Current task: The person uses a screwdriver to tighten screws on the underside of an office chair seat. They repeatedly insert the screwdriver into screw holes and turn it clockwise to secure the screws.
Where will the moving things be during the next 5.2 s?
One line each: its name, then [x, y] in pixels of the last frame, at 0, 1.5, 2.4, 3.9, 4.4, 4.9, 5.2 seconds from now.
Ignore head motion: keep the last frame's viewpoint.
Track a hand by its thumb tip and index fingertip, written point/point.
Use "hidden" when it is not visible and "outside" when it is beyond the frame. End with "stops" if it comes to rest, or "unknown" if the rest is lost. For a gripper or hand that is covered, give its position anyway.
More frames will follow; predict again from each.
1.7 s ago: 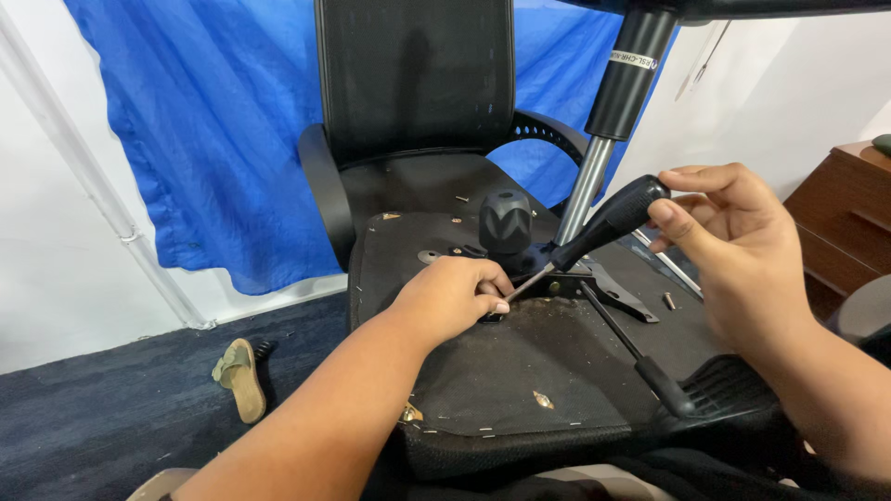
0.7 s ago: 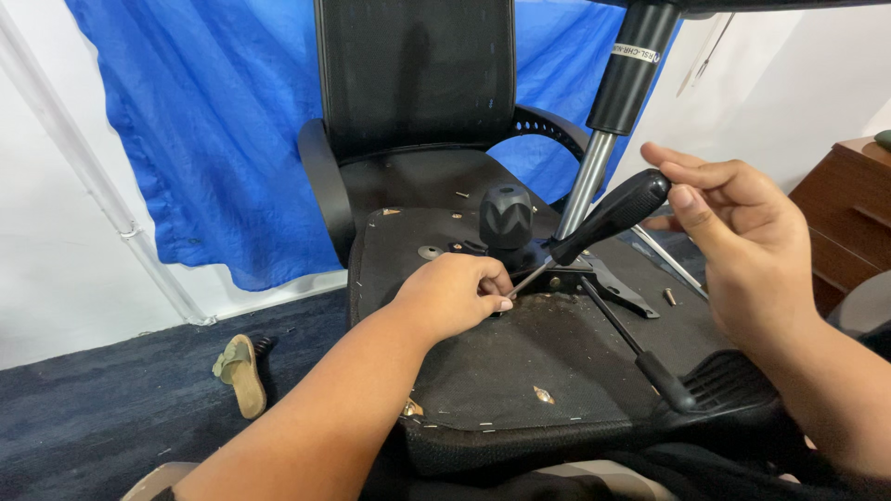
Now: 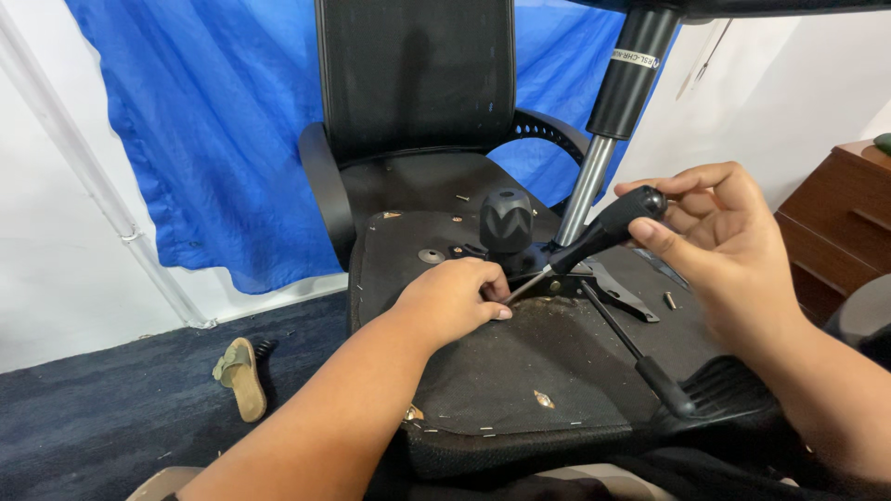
right hand: [647, 224]/[669, 191] [670, 213]/[697, 175] [666, 213]/[694, 177] [652, 215]/[668, 181] [656, 208]/[662, 179] [665, 209]/[681, 178] [664, 205]/[670, 176]

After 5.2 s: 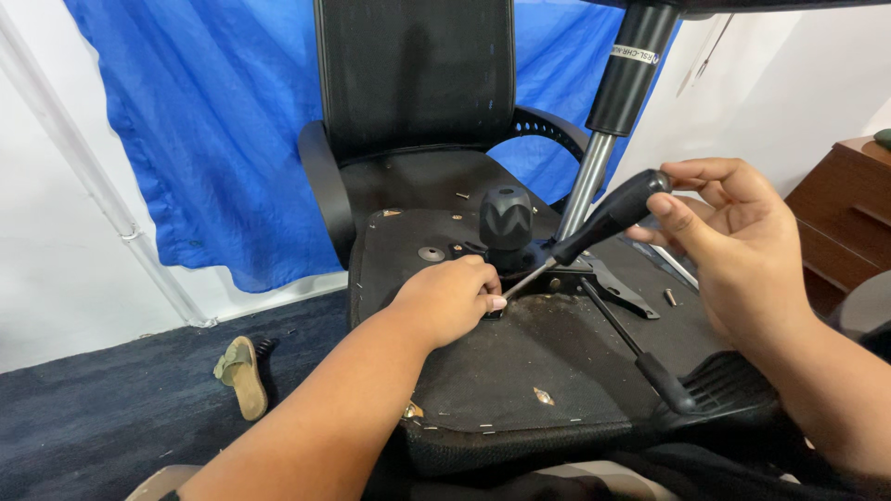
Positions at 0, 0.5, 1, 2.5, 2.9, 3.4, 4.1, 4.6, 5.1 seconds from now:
right hand: [664, 202]/[669, 173] [660, 204]/[663, 174] [658, 206]/[664, 175] [662, 210]/[666, 176] [656, 212]/[663, 179] [657, 209]/[662, 175] [661, 205]/[649, 172] [667, 203]/[660, 180] [682, 196]/[660, 185]

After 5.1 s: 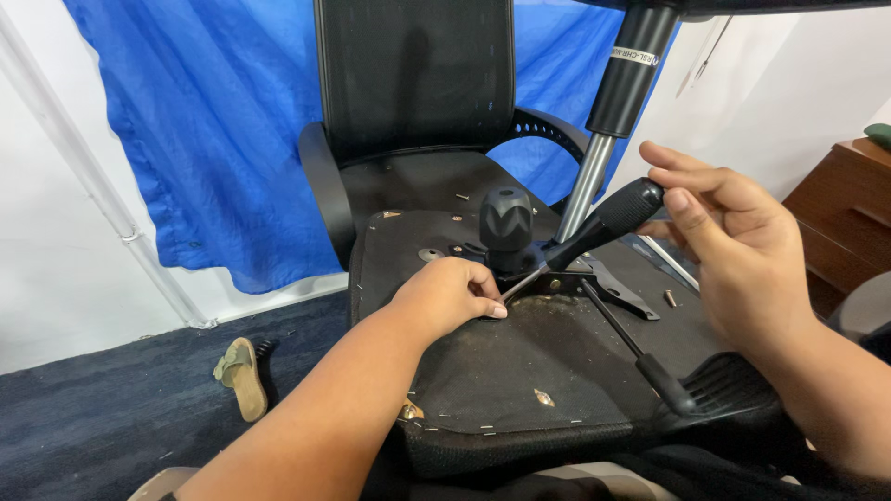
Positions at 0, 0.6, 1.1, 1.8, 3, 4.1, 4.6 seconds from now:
left hand: [503, 316]/[499, 311] [502, 315]/[492, 306] [503, 313]/[494, 306] [503, 318]/[501, 306] [497, 311]/[509, 296] [497, 317]/[498, 308] [505, 323]/[490, 312]
right hand: [679, 198]/[658, 187] [671, 203]/[662, 191] [643, 225]/[647, 205] [656, 220]/[675, 178] [663, 218]/[684, 178] [651, 222]/[665, 185] [653, 214]/[662, 178]

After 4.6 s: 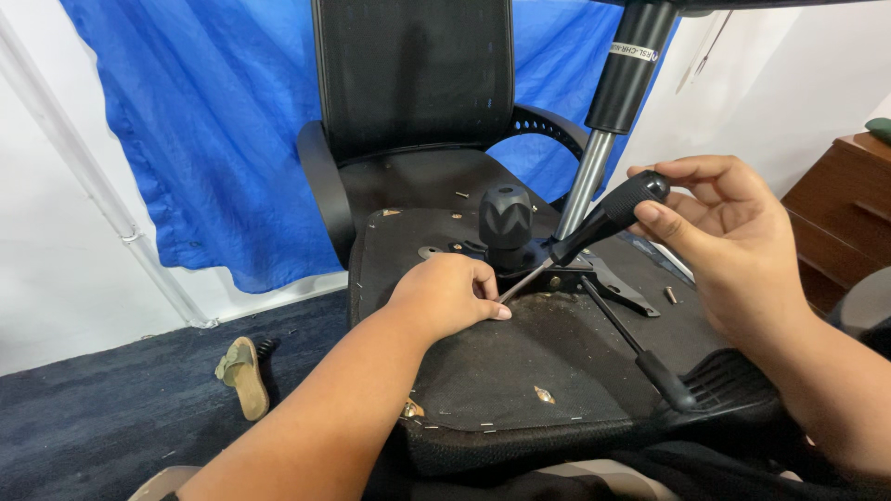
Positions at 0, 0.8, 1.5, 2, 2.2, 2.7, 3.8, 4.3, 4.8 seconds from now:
left hand: [506, 320]/[490, 309] [502, 315]/[496, 307] [502, 315]/[494, 307] [504, 315]/[493, 303] [504, 313]/[494, 306] [501, 309]/[494, 305] [492, 308]/[500, 296] [500, 312]/[496, 297] [500, 317]/[491, 302]
right hand: [653, 210]/[663, 174] [652, 215]/[666, 182] [662, 208]/[656, 179] [666, 198]/[659, 176] [661, 199]/[663, 181] [657, 204]/[660, 189] [651, 209]/[644, 177] stops

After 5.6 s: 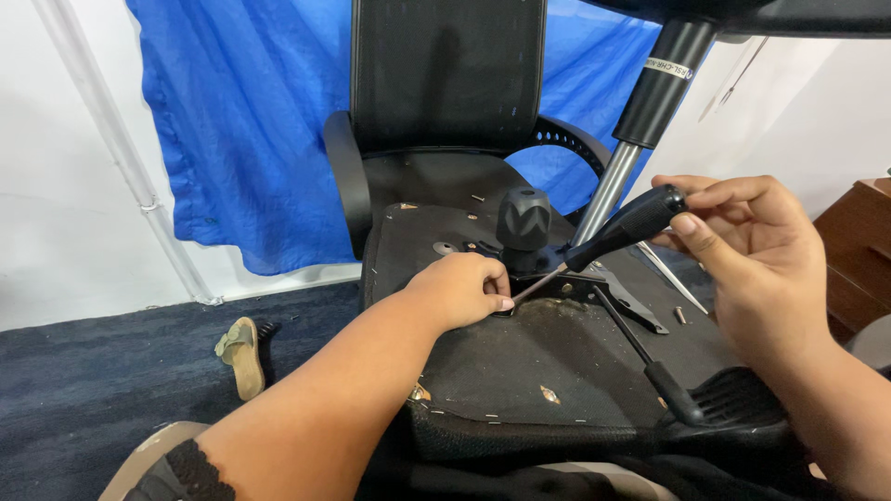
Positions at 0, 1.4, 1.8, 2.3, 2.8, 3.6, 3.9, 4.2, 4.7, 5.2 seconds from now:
right hand: [686, 221]/[696, 205] [692, 215]/[690, 194] [698, 210]/[681, 193] [691, 213]/[689, 193] [693, 213]/[677, 188] [691, 212]/[680, 188] [685, 214]/[687, 197] [692, 209]/[675, 190] stops

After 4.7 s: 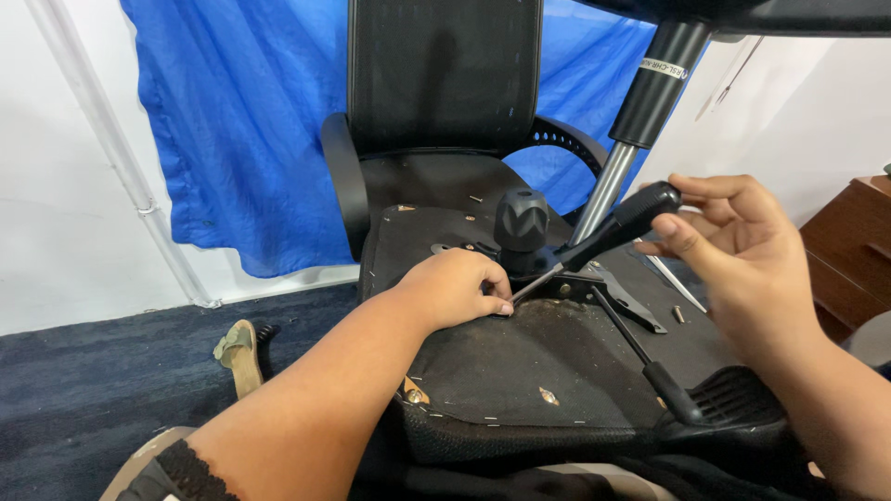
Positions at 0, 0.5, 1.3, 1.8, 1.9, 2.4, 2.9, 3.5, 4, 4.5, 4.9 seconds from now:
right hand: [668, 224]/[675, 194] [685, 214]/[673, 190] [667, 226]/[677, 202] [658, 246]/[675, 206] [662, 238]/[682, 201] [675, 219]/[671, 192] [678, 219]/[683, 187] [672, 222]/[668, 189] [666, 221]/[670, 190] [675, 211]/[677, 196] [674, 215]/[679, 199]

